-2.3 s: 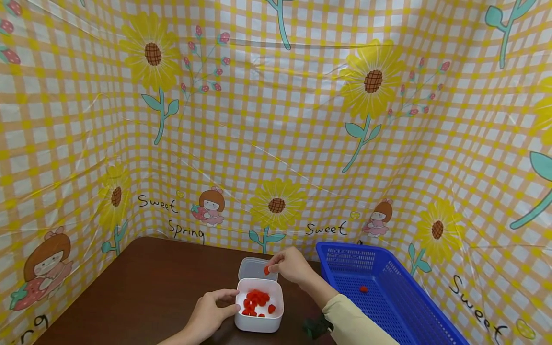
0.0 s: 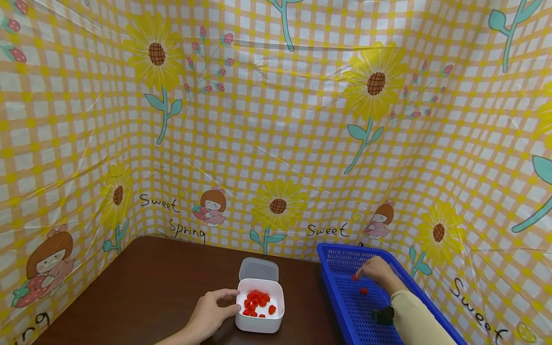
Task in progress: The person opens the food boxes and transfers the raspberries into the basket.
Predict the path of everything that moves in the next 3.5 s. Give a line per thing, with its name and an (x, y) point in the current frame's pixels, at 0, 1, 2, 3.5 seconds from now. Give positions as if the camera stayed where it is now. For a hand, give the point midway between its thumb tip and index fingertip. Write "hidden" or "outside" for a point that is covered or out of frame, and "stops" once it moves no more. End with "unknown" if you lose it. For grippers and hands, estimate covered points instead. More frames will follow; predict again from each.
red raspberry: (354, 278) (345, 285) stops
right hand: (371, 274) (359, 266) (318, 254) (286, 264)

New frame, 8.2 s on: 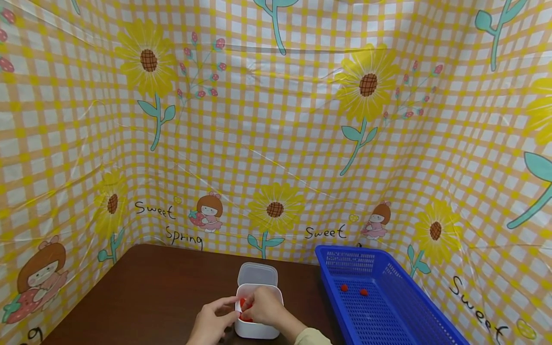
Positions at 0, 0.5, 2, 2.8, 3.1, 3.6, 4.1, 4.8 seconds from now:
red raspberry: hidden hidden hidden hidden (239, 314) (242, 303) (252, 291) (269, 276)
right hand: (258, 313) (259, 314) (256, 316) (255, 314) (256, 312) (260, 303) (269, 290) (285, 275)

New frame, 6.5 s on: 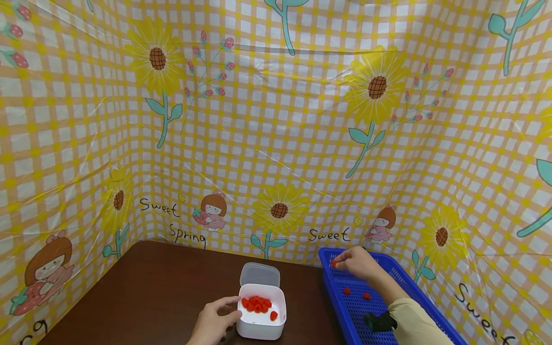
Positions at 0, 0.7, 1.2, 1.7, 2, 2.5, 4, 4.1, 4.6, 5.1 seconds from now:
red raspberry: (335, 265) (350, 277) (359, 287) (363, 296) (364, 298) (349, 299) stops
right hand: (348, 263) (366, 276) (377, 285) (378, 293) (378, 294) (377, 285) (311, 271) (307, 272) (290, 282) (279, 289)

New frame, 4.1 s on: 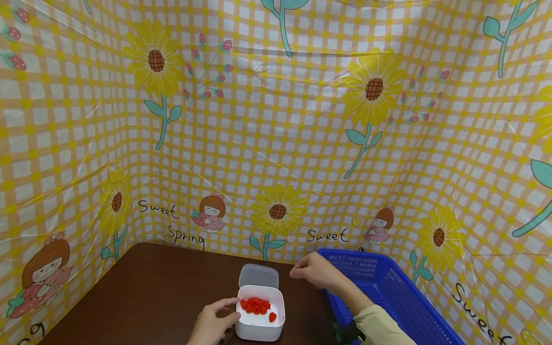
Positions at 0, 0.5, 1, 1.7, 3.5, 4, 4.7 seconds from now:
right hand: (305, 273) (289, 283) (278, 290) (278, 299) unknown

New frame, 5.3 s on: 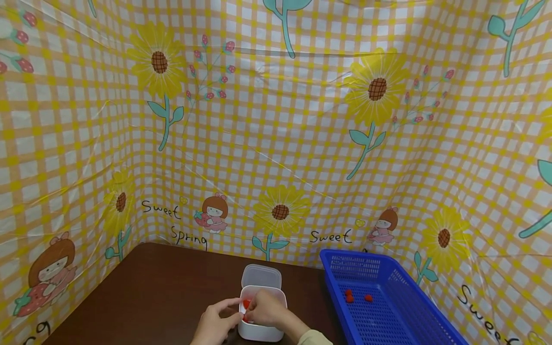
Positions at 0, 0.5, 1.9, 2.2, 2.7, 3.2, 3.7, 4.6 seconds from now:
red raspberry: hidden hidden (245, 314) (246, 310) (252, 300) (263, 290) (277, 278) (302, 265)
right hand: (264, 318) (263, 318) (264, 313) (266, 310) (271, 298) (280, 289) (293, 278) (318, 263)

